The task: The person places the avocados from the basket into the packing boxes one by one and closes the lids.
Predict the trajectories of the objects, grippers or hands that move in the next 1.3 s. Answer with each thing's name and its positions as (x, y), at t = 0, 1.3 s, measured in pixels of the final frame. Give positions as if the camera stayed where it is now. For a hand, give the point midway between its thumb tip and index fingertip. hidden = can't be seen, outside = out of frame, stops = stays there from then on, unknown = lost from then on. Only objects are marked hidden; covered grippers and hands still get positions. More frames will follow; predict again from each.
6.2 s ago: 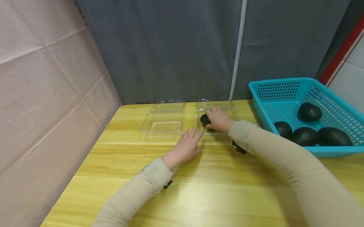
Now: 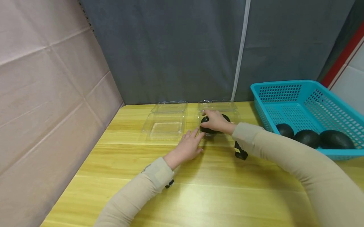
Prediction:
right hand: (202, 119) (214, 127)

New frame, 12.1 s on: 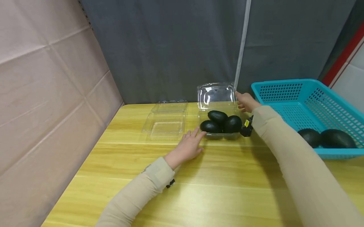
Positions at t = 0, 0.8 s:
right hand: (240, 94) (245, 85)

